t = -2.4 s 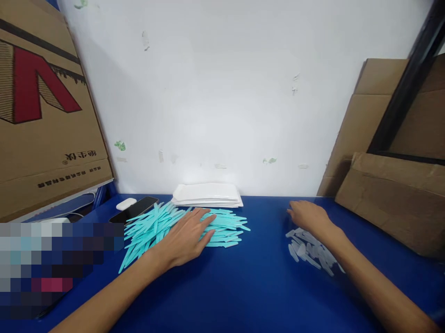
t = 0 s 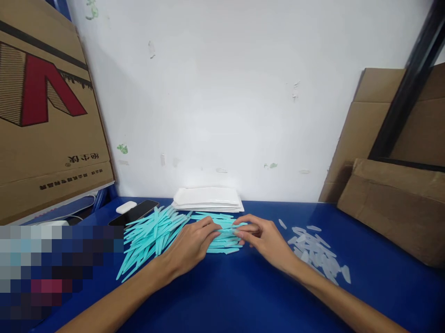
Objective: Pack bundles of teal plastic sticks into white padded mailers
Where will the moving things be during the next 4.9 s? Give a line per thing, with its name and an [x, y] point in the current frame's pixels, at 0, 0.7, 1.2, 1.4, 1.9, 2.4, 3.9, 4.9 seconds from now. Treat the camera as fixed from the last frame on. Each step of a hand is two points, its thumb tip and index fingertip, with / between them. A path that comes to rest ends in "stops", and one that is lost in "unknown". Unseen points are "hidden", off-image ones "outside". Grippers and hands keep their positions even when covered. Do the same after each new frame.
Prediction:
teal plastic stick: [220, 229] [173, 207] hidden hidden hidden hidden hidden hidden
translucent plastic cap: [238, 228] [187, 199] hidden hidden hidden hidden hidden hidden
translucent plastic cap: hidden hidden hidden hidden [268, 219] [263, 221] [245, 218] [245, 223]
left hand: [218, 232]/[224, 232] [169, 209]/[172, 213] [193, 216]/[192, 221] [214, 244]/[216, 240] [210, 239]/[212, 240] [208, 233]/[210, 237] [215, 231]/[215, 236] [211, 227]/[209, 239]
right hand: [237, 231]/[235, 227] [256, 213]/[249, 207] [258, 214]/[252, 211] [270, 217]/[266, 207] [277, 223]/[271, 222] [268, 223]/[265, 223] [251, 221]/[238, 216] [243, 226]/[245, 225]

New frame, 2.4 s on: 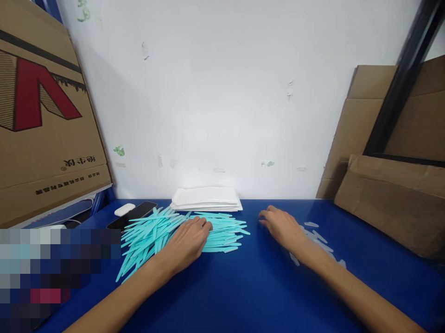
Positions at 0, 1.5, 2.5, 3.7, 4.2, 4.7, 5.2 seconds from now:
teal plastic stick: [214, 225] [217, 223] [217, 224] [216, 223] [217, 224] [218, 227] [223, 233]
translucent plastic cap: [261, 218] [242, 216] [243, 220] [242, 219] [242, 221] [241, 226] [242, 231]
left hand: [207, 232]/[209, 236] [213, 229]/[213, 235] [209, 226]/[207, 237] [208, 225]/[204, 237] [210, 226]/[207, 238] [211, 228]/[209, 239] [217, 235]/[216, 244]
right hand: [266, 220]/[263, 221] [249, 219]/[236, 214] [241, 223]/[242, 222] [243, 222]/[244, 222] [243, 221]/[244, 226] [239, 227]/[240, 228] [236, 236]/[239, 232]

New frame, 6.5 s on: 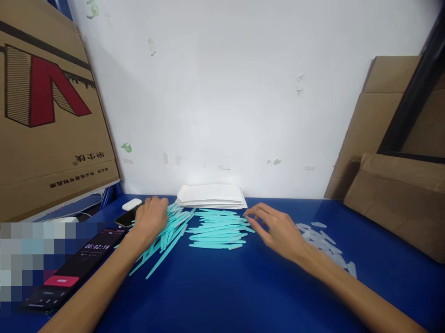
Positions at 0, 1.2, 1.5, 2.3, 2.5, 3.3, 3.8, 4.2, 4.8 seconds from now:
teal plastic stick: hidden hidden [217, 222] [218, 220] [220, 218] [224, 220] [225, 223] [225, 224] [230, 219]
translucent plastic cap: hidden hidden [280, 220] [268, 213] [252, 219] [249, 220] [244, 224] [243, 226] [251, 218]
left hand: [158, 209]/[162, 212] [209, 228]/[217, 227] [209, 229]/[215, 228] [212, 223]/[213, 226] [213, 220]/[214, 222] [215, 222]/[217, 225] [219, 225]/[225, 223] stops

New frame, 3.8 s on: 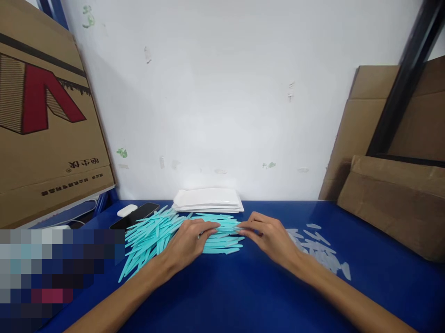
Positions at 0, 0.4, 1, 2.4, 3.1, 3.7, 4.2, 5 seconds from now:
teal plastic stick: hidden hidden hidden hidden hidden [218, 224] [218, 225] [221, 236]
translucent plastic cap: hidden hidden hidden hidden [286, 234] [249, 220] [245, 224] [240, 236]
left hand: [215, 230]/[222, 227] [215, 231]/[223, 228] [217, 229]/[222, 226] [217, 232]/[221, 220] [207, 222]/[209, 225] [212, 226]/[215, 229] [213, 227]/[215, 232] [220, 239]/[221, 242]
right hand: [241, 232]/[236, 228] [240, 233]/[234, 230] [241, 227]/[239, 228] [241, 228]/[237, 228] [287, 234]/[291, 236] [252, 219]/[252, 223] [244, 223]/[244, 224] [237, 239]/[235, 236]

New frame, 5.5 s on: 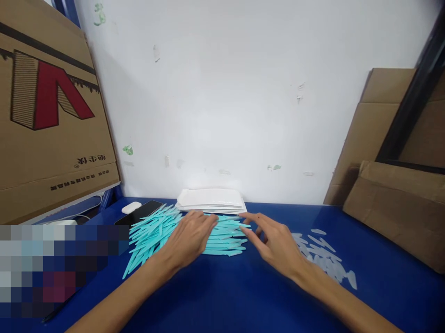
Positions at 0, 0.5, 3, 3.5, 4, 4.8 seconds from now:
teal plastic stick: [216, 219] [142, 209] hidden hidden hidden hidden
translucent plastic cap: [234, 218] [154, 200] hidden hidden hidden hidden
left hand: [213, 223]/[213, 226] [145, 208]/[145, 209] unknown
right hand: [245, 230]/[239, 219] [249, 228]/[241, 224] [247, 236]/[237, 235] stops

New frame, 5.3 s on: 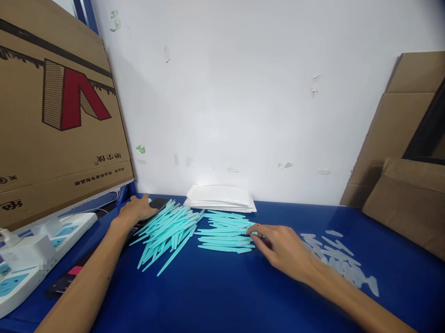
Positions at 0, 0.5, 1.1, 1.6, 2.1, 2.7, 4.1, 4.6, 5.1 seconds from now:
teal plastic stick: hidden hidden hidden [226, 225] [230, 222] [233, 222] [235, 224] [214, 206] [156, 208]
translucent plastic cap: hidden hidden [303, 240] [277, 227] [262, 215] [258, 217] [255, 226] [230, 204] hidden
left hand: [159, 209]/[147, 198] [162, 196]/[157, 188] [226, 234]/[229, 230] [222, 229]/[225, 229] [223, 224]/[226, 224] [228, 226]/[230, 227] [229, 224]/[237, 225] [209, 209]/[210, 213] [159, 209]/[160, 210]
right hand: [255, 235]/[247, 237] [259, 229]/[251, 228] [303, 238]/[304, 233] [281, 225]/[278, 227] [261, 213]/[265, 214] [260, 215]/[264, 218] [253, 227]/[257, 231] [255, 221]/[253, 212] [260, 221]/[253, 220]

